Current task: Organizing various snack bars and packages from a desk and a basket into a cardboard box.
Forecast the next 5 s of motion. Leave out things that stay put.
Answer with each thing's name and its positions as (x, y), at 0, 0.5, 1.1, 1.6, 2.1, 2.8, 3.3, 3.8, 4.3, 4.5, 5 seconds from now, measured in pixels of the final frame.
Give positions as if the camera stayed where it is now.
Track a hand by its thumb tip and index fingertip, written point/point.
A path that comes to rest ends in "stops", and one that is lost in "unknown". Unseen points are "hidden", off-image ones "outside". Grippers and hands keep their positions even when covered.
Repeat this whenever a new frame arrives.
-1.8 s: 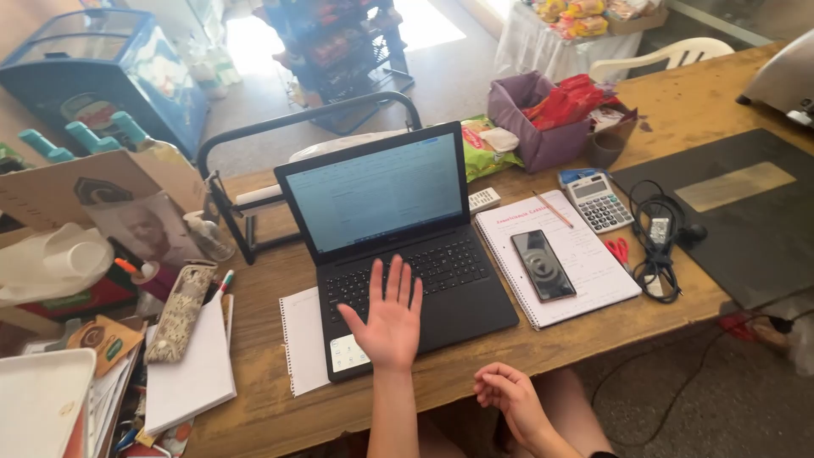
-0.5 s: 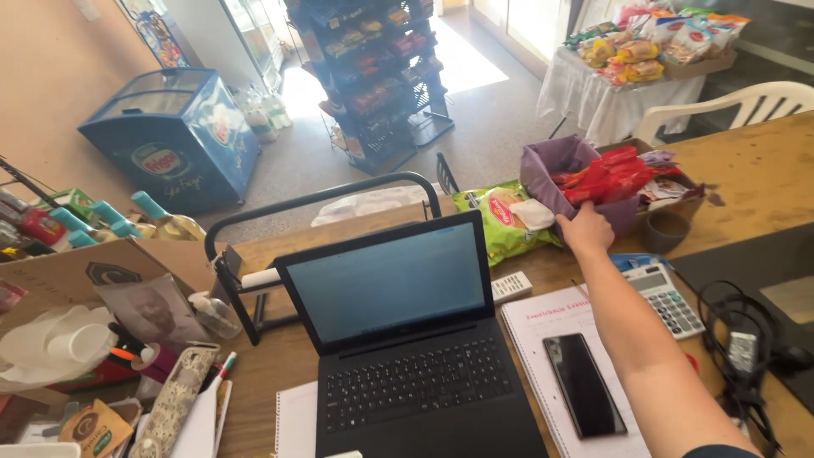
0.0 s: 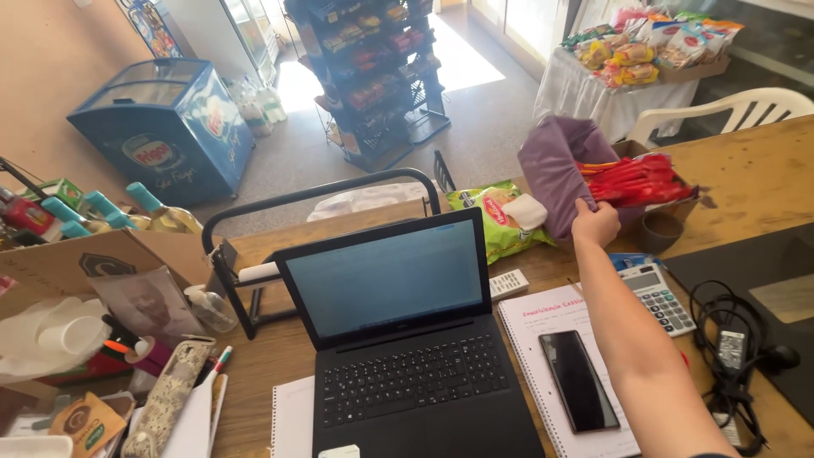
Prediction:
purple lined basket: (568, 178) (607, 254) outside outside outside outside outside stops
large bunch of red and orange snack bars: (626, 178) (737, 218) outside outside outside outside outside outside outside outside outside
small bunch of red and orange snack bars: hidden (771, 278) outside outside outside outside outside stops
right hand: (579, 201)/(588, 206) (727, 320)/(740, 323) outside outside outside outside outside outside outside outside outside

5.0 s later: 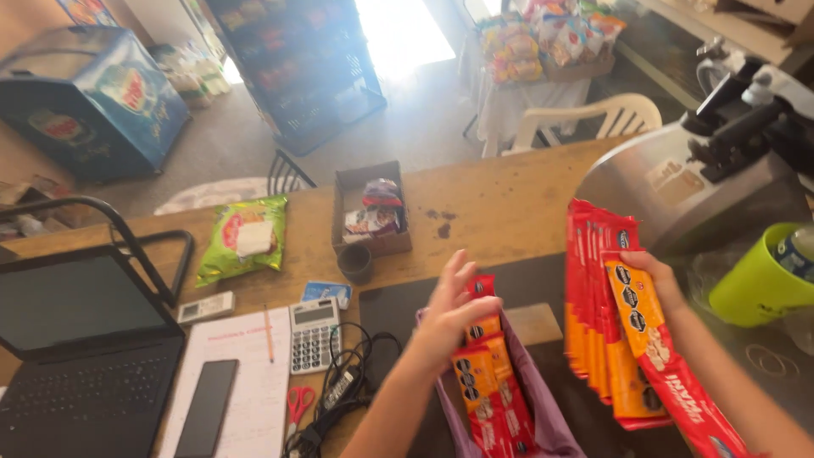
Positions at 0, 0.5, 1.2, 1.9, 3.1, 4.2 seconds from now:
purple lined basket: (499, 394) (499, 394) (499, 394) (499, 394) (481, 386) (529, 206)
large bunch of red and orange snack bars: (617, 318) (597, 357) stops
small bunch of red and orange snack bars: (490, 375) (490, 375) (488, 367) (504, 352) (616, 319) (628, 336)
left hand: (503, 305)/(464, 251) (474, 355)/(455, 331) (477, 365)/(465, 309) (509, 350)/(484, 312) outside/(470, 450) (382, 264)/(355, 226)
right hand: (621, 254)/(599, 267) (561, 313)/(595, 271) (511, 359)/(509, 315) (492, 395)/(499, 325) (590, 331)/(616, 285) (521, 238)/(514, 212)

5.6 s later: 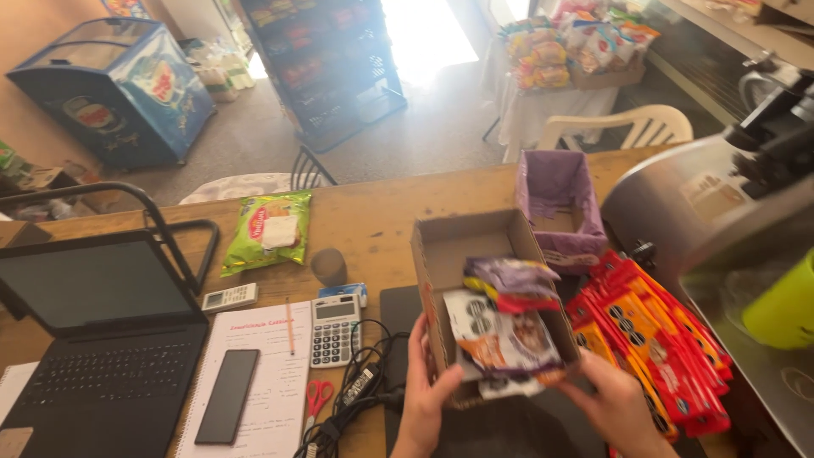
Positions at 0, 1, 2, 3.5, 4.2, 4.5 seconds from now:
shallow cardboard box: (490, 305) (499, 368) stops
yellow and purple snack packet: (511, 282) (519, 350) (687, 286) (658, 303) stops
white and purple peanut packet: hidden hidden hidden (471, 378) (608, 312) (687, 284)
white and purple peanut packet: hidden hidden hidden (462, 318) (521, 340) (635, 378)
pair of white and purple peanut packets: hidden hidden hidden (479, 409) (628, 289) (734, 265)
pair of white and purple peanut packets: hidden hidden hidden (470, 310) (541, 324) (677, 362)
left hand: (459, 366)/(426, 315) (501, 403)/(499, 353) outside/(534, 387) (425, 320)/(428, 319) (486, 324)/(489, 322) (620, 336)/(612, 343)
right hand: (556, 387)/(561, 369) (522, 405)/(518, 339) (694, 284)/(724, 283) (502, 440)/(474, 357) (599, 329)/(624, 313) (709, 294)/(768, 262)

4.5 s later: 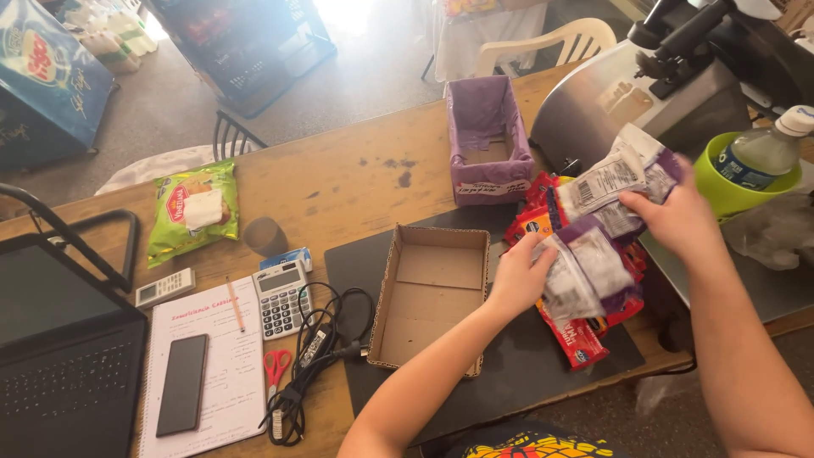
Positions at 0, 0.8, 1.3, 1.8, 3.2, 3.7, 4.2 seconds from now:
shallow cardboard box: (430, 299) (426, 301) (397, 288) (705, 429) outside outside outside
white and purple peanut packet: (608, 191) (583, 191) (582, 199) stops
white and purple peanut packet: (568, 286) (501, 297) stops
pair of white and purple peanut packets: (646, 165) (626, 191) stops
pair of white and purple peanut packets: (600, 265) (548, 277) stops
left hand: (550, 250)/(544, 258) (506, 350)/(492, 303) (421, 372)/(437, 369) (604, 435)/(595, 421) outside (772, 451)/outside outside
right hand: (624, 197)/(674, 157) (562, 227)/(558, 198) (496, 265)/(497, 227) outside/(809, 435) outside outside outside

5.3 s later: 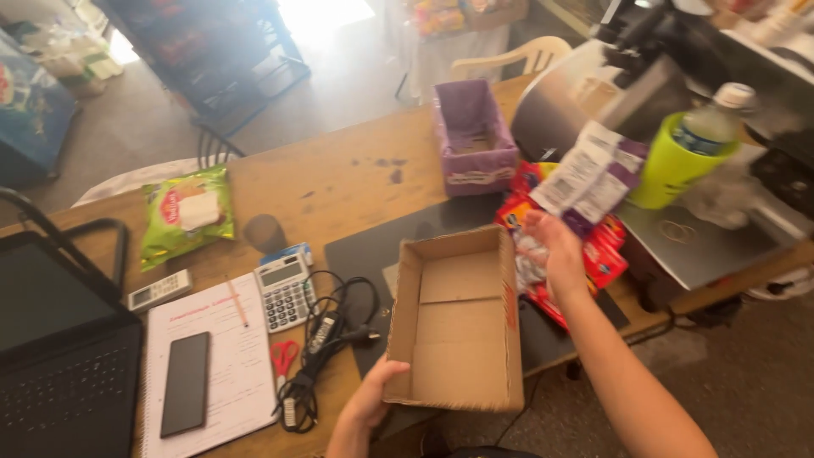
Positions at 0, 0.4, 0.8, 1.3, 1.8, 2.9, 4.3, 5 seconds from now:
shallow cardboard box: (455, 321) (418, 272) (423, 308) (422, 314) (424, 305) stops
white and purple peanut packet: (568, 181) (568, 181) (568, 181) (568, 181) (583, 180) (423, 262) (364, 227) (364, 227)
white and purple peanut packet: (528, 265) (528, 265) (528, 265) (528, 265) (528, 265) (528, 265) (496, 263) (426, 250)
left hand: (408, 367)/(417, 342) (377, 313)/(373, 298) (369, 286)/(357, 273) (370, 293)/(354, 270) (485, 290)/(474, 259) (397, 253)/(420, 275) (421, 267)/(405, 248) (414, 256)/(418, 263)
right hand: (542, 221)/(523, 220) (452, 250)/(459, 223) (465, 263)/(466, 240) (598, 196)/(645, 179) (608, 181)/(614, 183) (448, 260)/(440, 251) (492, 253)/(494, 246) (444, 265)/(440, 252)

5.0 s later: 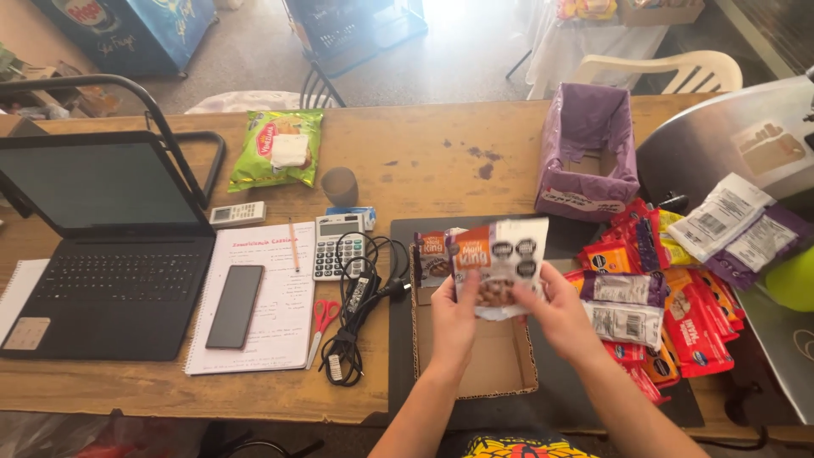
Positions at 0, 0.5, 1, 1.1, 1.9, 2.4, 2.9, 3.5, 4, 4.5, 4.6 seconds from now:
white and purple peanut packet: (499, 267) (488, 275) (496, 297) (496, 306) (482, 298) (448, 261) (456, 270) (457, 268) (448, 258) (457, 269) (457, 269)
pair of white and purple peanut packets: (738, 229) (738, 229) (738, 229) (738, 229) (738, 229) (738, 229) (738, 229) (717, 219) (724, 217) (662, 200) (609, 219)
left hand: (484, 269)/(485, 276) (469, 271)/(474, 295) (487, 290)/(489, 299) (477, 281)/(489, 300) (464, 272)/(452, 278) (420, 250)/(419, 246) (416, 259)/(415, 253) (436, 240)/(431, 233) (420, 242)/(413, 241) (422, 252)/(418, 246) (454, 260)/(447, 248)
right hand: (512, 288)/(512, 271) (502, 299)/(498, 276) (512, 283)/(509, 284) (504, 306)/(511, 302) (497, 280)/(504, 280) (472, 258)/(475, 240) (674, 233)/(682, 222) (732, 187)/(769, 184) (784, 190)/(784, 179) (709, 184)/(706, 165) (652, 198)/(657, 177)

